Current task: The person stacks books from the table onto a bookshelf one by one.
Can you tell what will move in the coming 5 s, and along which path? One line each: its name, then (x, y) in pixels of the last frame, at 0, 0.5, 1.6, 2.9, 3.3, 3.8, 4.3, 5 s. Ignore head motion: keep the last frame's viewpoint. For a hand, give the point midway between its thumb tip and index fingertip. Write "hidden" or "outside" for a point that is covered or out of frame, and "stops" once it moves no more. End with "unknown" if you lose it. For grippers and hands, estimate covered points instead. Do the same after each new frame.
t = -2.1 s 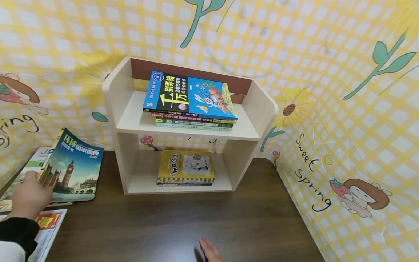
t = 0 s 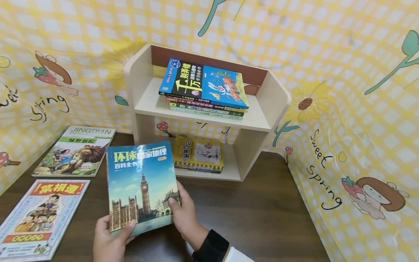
blue geography book with Big Ben cover: (143, 187) (173, 181) (191, 201) (186, 194) (186, 179) (186, 165) (197, 138) (204, 108)
left hand: (121, 216) (146, 196) (158, 183) (151, 194) (148, 187) (143, 175) (152, 146) (166, 108)
right hand: (167, 187) (193, 180) (210, 184) (219, 176) (219, 178) (220, 181) (233, 155) (236, 119)

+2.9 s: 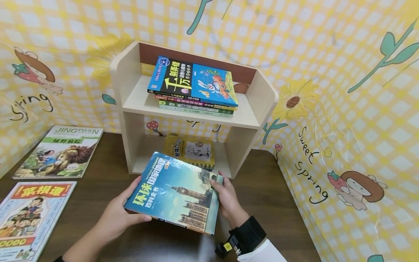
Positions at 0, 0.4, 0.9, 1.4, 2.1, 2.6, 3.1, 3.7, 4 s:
blue geography book with Big Ben cover: (177, 192) (176, 177) (176, 163) (186, 136) (194, 106) (195, 93) (195, 86) (193, 82) hidden
left hand: (141, 193) (138, 187) (132, 174) (141, 145) (155, 106) (163, 94) (167, 89) (167, 84) unknown
right hand: (210, 174) (210, 175) (210, 178) (222, 152) (226, 117) (223, 104) (219, 98) (217, 95) unknown

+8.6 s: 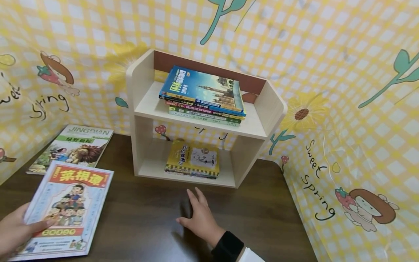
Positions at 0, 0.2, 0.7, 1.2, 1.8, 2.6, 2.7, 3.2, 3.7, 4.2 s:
pale blue cartoon book with red title banner: hidden (94, 206) (150, 190) (167, 184) (167, 201) (175, 207) (175, 207) (179, 206) (180, 200) (181, 184)
right hand: (177, 202) (174, 202) (169, 199) (184, 187) (186, 194) (194, 191) (195, 191) (196, 191) (206, 176) (212, 176)

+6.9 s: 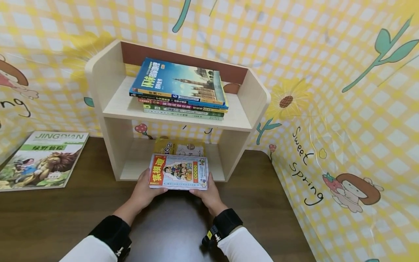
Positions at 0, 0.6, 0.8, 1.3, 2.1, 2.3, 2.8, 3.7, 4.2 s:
pale blue cartoon book with red title banner: (179, 172) (179, 164) (179, 163) (180, 159) (179, 156) stops
left hand: (156, 176) (156, 169) (157, 167) (159, 165) (159, 161) (159, 160) (159, 159) (150, 165) (102, 185)
right hand: (191, 178) (191, 170) (191, 169) (190, 167) (189, 165) (189, 164) (189, 163) (192, 171) (188, 199)

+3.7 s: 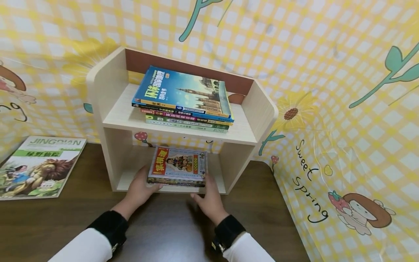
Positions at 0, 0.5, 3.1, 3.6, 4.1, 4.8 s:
green and white storybook with lion cover: (39, 167) (39, 167) hidden (28, 213) (76, 212) (141, 209)
left hand: (149, 174) (98, 195) unknown
right hand: (193, 182) (188, 212) (181, 243) (182, 236) (174, 231) (170, 210)

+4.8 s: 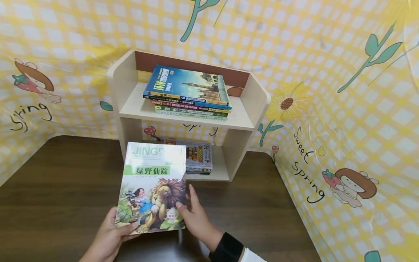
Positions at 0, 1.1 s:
green and white storybook with lion cover: (153, 187) (171, 193)
left hand: (128, 214) (140, 202)
right hand: (178, 191) (193, 182)

